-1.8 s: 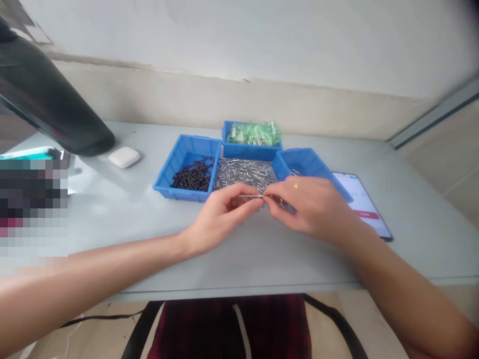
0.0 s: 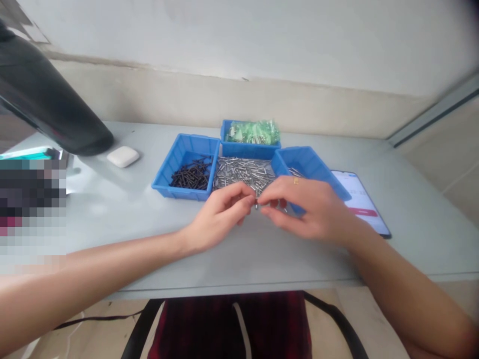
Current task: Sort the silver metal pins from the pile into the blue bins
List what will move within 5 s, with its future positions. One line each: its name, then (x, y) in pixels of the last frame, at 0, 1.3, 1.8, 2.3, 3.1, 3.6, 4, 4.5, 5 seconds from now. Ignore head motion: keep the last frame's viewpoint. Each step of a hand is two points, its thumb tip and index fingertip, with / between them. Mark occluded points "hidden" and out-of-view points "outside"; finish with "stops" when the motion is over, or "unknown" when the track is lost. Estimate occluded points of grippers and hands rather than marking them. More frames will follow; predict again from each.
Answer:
silver metal pin: (256, 202) (260, 202) (261, 202) (262, 203) (259, 201) (257, 200) (261, 194) (252, 192) (250, 196)
left hand: (257, 198)/(254, 210) (264, 208)/(257, 227) (264, 208)/(261, 228) (266, 210)/(262, 228) (266, 213)/(262, 227) (266, 206)/(265, 211) (261, 199)/(258, 215) (259, 195)/(260, 198) (263, 198)/(260, 198)
right hand: (268, 210)/(258, 207) (260, 204)/(257, 200) (263, 208)/(262, 212) (265, 207)/(263, 213) (268, 201)/(251, 195) (270, 201)/(256, 194) (269, 196)/(259, 193) (270, 195)/(260, 192) (268, 197)/(265, 198)

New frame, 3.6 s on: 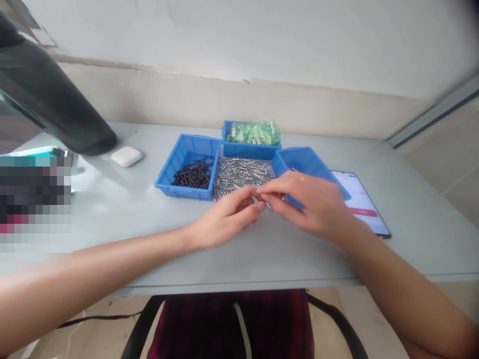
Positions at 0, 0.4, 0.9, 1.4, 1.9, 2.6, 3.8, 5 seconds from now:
silver metal pin: (257, 198) (261, 193) (252, 190) (250, 194) (253, 203) (262, 199) (254, 198) (255, 200)
left hand: (265, 204)/(265, 209) (261, 197)/(257, 213) (259, 193)/(260, 197) (262, 196)/(260, 197) (260, 194)/(257, 199) (264, 203)/(261, 211) (262, 202)/(260, 208) (265, 205)/(258, 214)
right hand: (269, 199)/(256, 193) (268, 194)/(259, 191) (270, 193)/(260, 191) (268, 195)/(265, 196) (266, 207)/(260, 206) (274, 199)/(260, 196) (271, 205)/(271, 212) (276, 201)/(268, 204)

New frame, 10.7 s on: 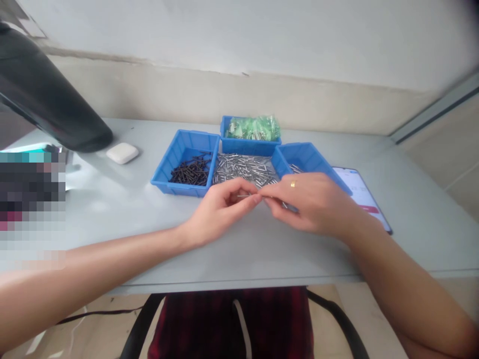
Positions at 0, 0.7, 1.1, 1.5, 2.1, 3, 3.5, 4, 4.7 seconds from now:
silver metal pin: (247, 195) (265, 189) (275, 164) (302, 147) hidden hidden hidden hidden hidden
silver metal pin: hidden hidden hidden hidden hidden (256, 187) (258, 188) (248, 190) (259, 209)
left hand: (264, 198)/(259, 201) (264, 195)/(256, 200) (257, 188)/(257, 201) (264, 198)/(260, 219) (252, 185)/(253, 207) (252, 185)/(251, 199) (258, 190)/(259, 200) (261, 194)/(260, 199) (259, 204)/(264, 211)
right hand: (274, 200)/(265, 201) (272, 195)/(256, 187) (293, 168)/(279, 170) (313, 147)/(305, 149) (255, 209)/(252, 207) (268, 195)/(259, 195) (270, 189)/(256, 189) (269, 195)/(253, 192) (265, 213)/(240, 193)

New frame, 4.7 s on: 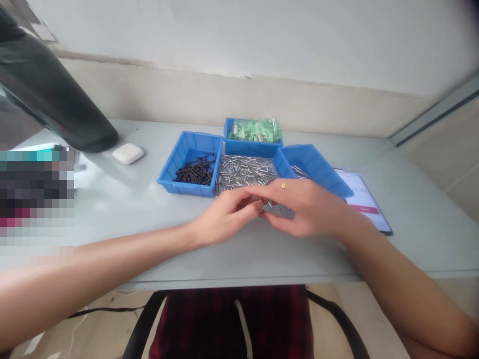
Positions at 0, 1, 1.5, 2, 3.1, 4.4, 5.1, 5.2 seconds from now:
silver metal pin: (262, 208) (255, 194) (259, 199) (263, 197) (254, 196) stops
left hand: (262, 204)/(267, 211) (262, 195)/(258, 200) (261, 193)/(258, 200) (265, 202)/(260, 210) (263, 198)/(260, 204) stops
right hand: (268, 213)/(244, 193) (272, 200)/(268, 200) (272, 207)/(262, 205) (274, 203)/(256, 195) (273, 203)/(267, 203) (274, 206)/(268, 206) stops

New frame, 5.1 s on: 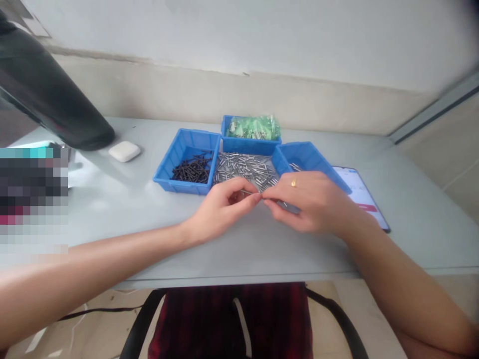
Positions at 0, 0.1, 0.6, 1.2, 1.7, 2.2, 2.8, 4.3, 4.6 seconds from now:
silver metal pin: (251, 193) (250, 192) (245, 195) (250, 191) (251, 192) (260, 198) stops
right hand: (272, 202)/(268, 205) (272, 203)/(267, 207) (276, 188)/(273, 197) (271, 202)/(266, 203) (270, 204)/(264, 204) (268, 204)/(261, 203) (269, 205)/(264, 205) stops

